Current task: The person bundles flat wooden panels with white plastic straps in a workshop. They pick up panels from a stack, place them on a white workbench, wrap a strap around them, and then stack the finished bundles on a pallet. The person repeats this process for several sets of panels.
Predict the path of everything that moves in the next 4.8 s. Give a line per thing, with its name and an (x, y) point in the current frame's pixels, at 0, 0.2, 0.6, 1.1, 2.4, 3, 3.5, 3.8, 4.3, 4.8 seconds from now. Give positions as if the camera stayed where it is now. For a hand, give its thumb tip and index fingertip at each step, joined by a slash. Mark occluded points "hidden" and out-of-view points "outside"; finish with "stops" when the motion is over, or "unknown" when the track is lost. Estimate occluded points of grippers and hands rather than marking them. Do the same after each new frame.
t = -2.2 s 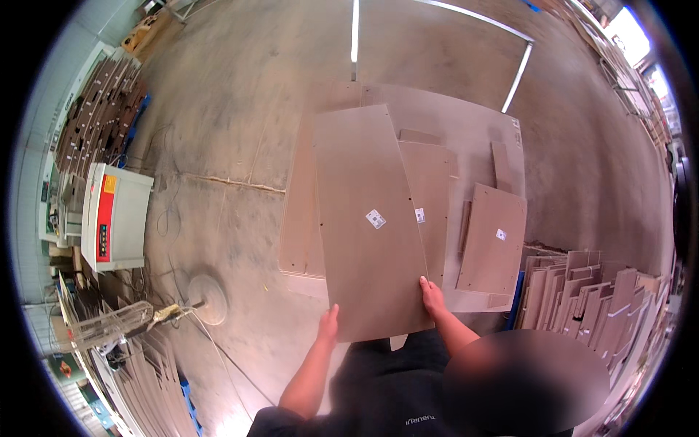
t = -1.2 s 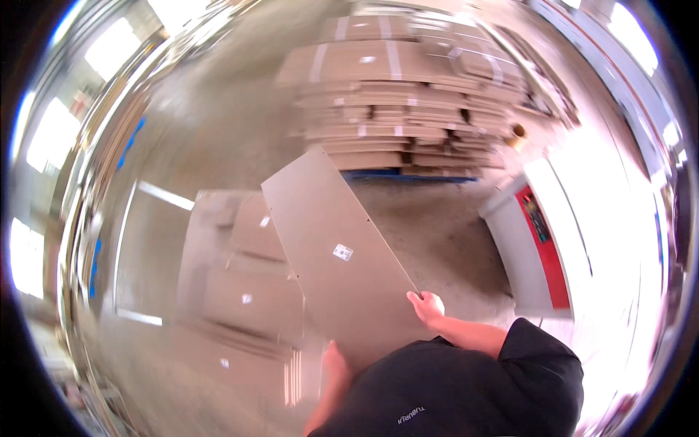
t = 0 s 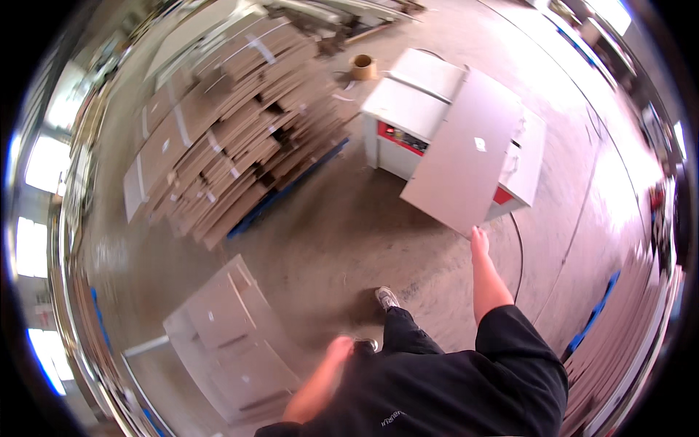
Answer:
long brown wooden panel with label: (467, 150) (453, 165) (453, 165) hidden hidden hidden hidden hidden hidden hidden
pair of narrow brown wooden panels: outside outside outside (273, 436) outside (269, 416) (247, 378) (245, 372) stops
left hand: (352, 342)/(353, 341) (334, 371)/(338, 376) (338, 401)/(342, 398) (326, 418)/(340, 425) (342, 430)/(346, 416) (316, 422)/(320, 414) (297, 388)/(302, 386) (332, 392)/(335, 390) (329, 421)/(335, 424) (334, 425)/(345, 422)
right hand: (471, 229)/(472, 229) (424, 275)/(426, 275) (356, 313)/(360, 311) (337, 370)/(341, 363) (307, 415)/(308, 401) (294, 400)/(296, 385) (276, 353)/(272, 339) (296, 362)/(300, 352) (305, 402)/(301, 394) (312, 408)/(311, 401)

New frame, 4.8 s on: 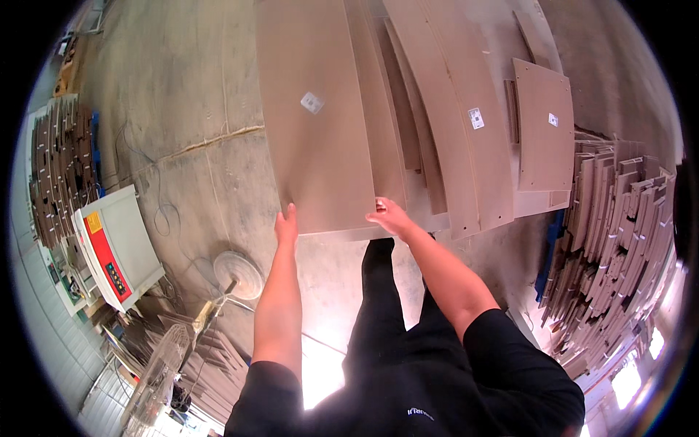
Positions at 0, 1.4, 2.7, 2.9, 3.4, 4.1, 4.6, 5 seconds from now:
plain brown wooden panel with label: (315, 105) (422, 152) (464, 124) stops
wide brown wooden panel with corner holes: hidden (309, 108) (325, 114) (324, 109) (327, 101) (346, 154) (357, 208) (351, 166)
left hand: (292, 204)/(287, 213) (384, 223)/(387, 226) (314, 205)/(319, 203) (314, 203)/(319, 200) (296, 190)/(293, 199) (311, 244)/(312, 243) (311, 278)/(312, 276) (327, 255)/(309, 243)
right hand: (366, 215)/(368, 204) (478, 227)/(473, 241) (427, 243)/(428, 239) (428, 244)/(430, 241) (420, 260)/(421, 258) (419, 251)/(430, 247) (409, 266)/(419, 260) (407, 226)/(418, 220)

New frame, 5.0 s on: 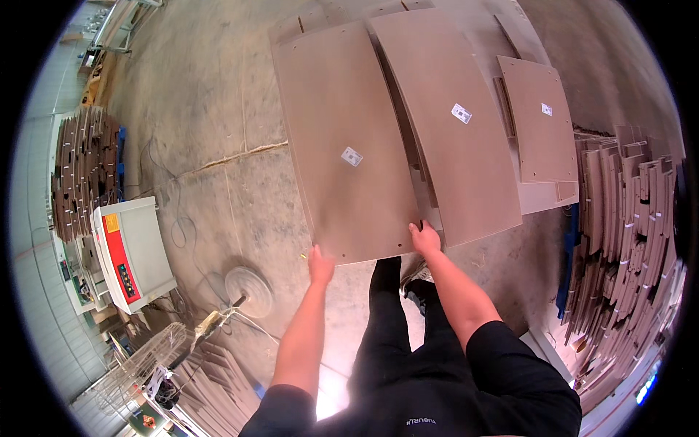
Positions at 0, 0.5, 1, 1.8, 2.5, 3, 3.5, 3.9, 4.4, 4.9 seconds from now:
wide brown wooden panel with corner holes: (349, 155) (352, 155) (426, 160) (563, 366) outside outside (505, 428) (505, 430) stops
white plastic strap: hidden hidden hidden hidden (551, 404) (551, 404) (551, 404) (551, 404) (551, 404) (556, 388)
left hand: (331, 256)/(315, 244) (311, 228)/(324, 231) (355, 237)/(367, 246) (501, 316)/(483, 319) (524, 396)/(524, 387) (533, 410)/(535, 402) (537, 400)/(534, 397) (527, 415)/(527, 412) (524, 416)/(521, 413) (571, 377)/(570, 370)
right hand: (410, 224)/(423, 221) (412, 238)/(426, 239) (469, 272)/(480, 268) (464, 419)/(447, 420) outside outside (472, 422)/(476, 406) (481, 424)/(486, 404) (468, 423)/(473, 400) (474, 431)/(467, 428)

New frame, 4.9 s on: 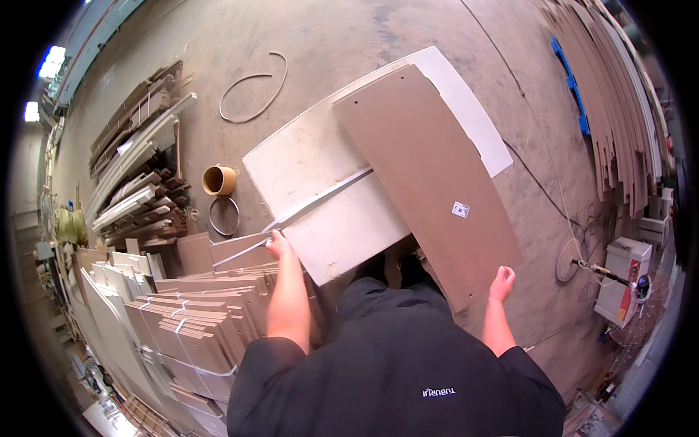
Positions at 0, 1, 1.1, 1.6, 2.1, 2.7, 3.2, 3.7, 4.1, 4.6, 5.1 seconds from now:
white plastic strap: (300, 209) (360, 170) (393, 154) (423, 125) (424, 125) (435, 120) (475, 149) stops
left hand: (275, 227)/(278, 232) (287, 214)/(296, 199) (255, 223)/(259, 206) (239, 212)/(231, 200) (277, 218)/(267, 205) (297, 221)/(288, 209) (352, 209)/(347, 194) (381, 250)/(382, 239) (351, 237)/(349, 230) (327, 234)/(330, 225) (336, 236)/(333, 229)
right hand: (502, 266)/(506, 267) (389, 164)/(383, 161) (432, 149)/(427, 148) (480, 110)/(478, 106) (457, 116)/(457, 116) (454, 120)/(458, 115) (494, 225)/(500, 222) (470, 276)/(471, 287) (472, 274)/(473, 284) stops

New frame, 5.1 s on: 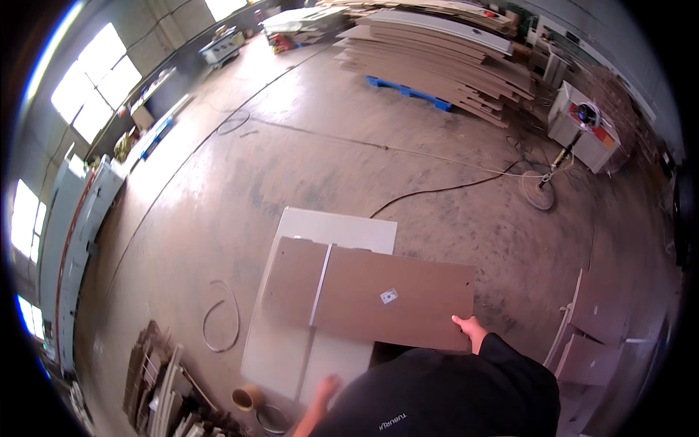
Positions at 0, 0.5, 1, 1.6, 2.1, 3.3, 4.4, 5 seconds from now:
wide brown wooden panel with corner holes: (371, 294) (361, 294) (316, 285) (303, 284) (303, 284) (303, 284) (301, 280) (313, 290)
white plastic strap: (321, 284) (307, 284) (261, 268) (254, 265) stops
white plastic strap: hidden hidden hidden (321, 375) (211, 395) (320, 328) (319, 282) (319, 282)
left hand: (340, 378)/(337, 375) (346, 390)/(343, 387) (351, 398)/(349, 396) (301, 396)/(309, 394) (251, 410)/(245, 403) (248, 381)/(239, 382) (370, 325)/(359, 324) (440, 383)/(440, 384)
right hand: (453, 318)/(462, 318) (451, 323)/(458, 325) (387, 307)/(396, 310) (413, 325)/(415, 316) (331, 332)/(319, 324) (341, 232)/(340, 231) (390, 265)/(401, 258) (384, 258)/(395, 254)

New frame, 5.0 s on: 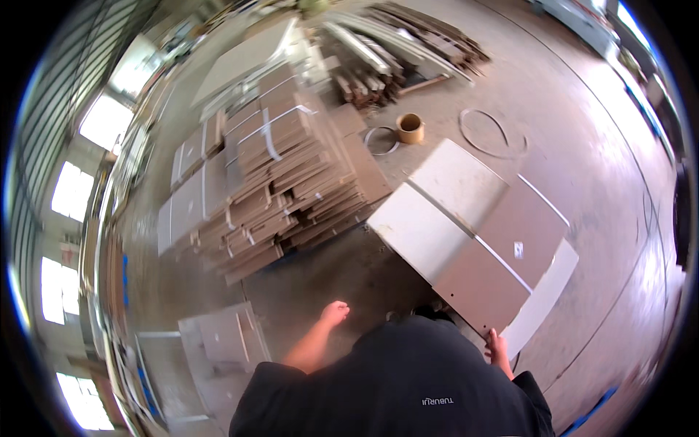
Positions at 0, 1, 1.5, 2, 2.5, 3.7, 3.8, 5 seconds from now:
wide brown wooden panel with corner holes: (507, 251) (510, 250) (515, 244) (482, 254) (399, 292) (199, 216) (188, 214) (171, 193)
white plastic strap: (545, 200) (545, 200) (545, 198) (529, 216) (453, 233) (223, 178) (211, 177) (180, 157)
white plastic strap: (503, 263) (503, 263) (498, 264) (457, 267) (380, 301) (223, 278) (213, 271) (191, 204)
left hand: (350, 308)/(348, 307) (400, 324)/(400, 325) (462, 304)/(459, 308) (403, 296)/(398, 293) (307, 343)/(320, 345) (216, 322)/(220, 310) (205, 314)/(210, 303) (183, 248)/(189, 250)
right hand: (492, 329)/(488, 339) (503, 317)/(496, 323) (497, 323)/(491, 331) (488, 297)/(478, 305) (485, 258)/(476, 266) (219, 175)/(225, 176) (202, 176)/(208, 175) (189, 202)/(199, 204)

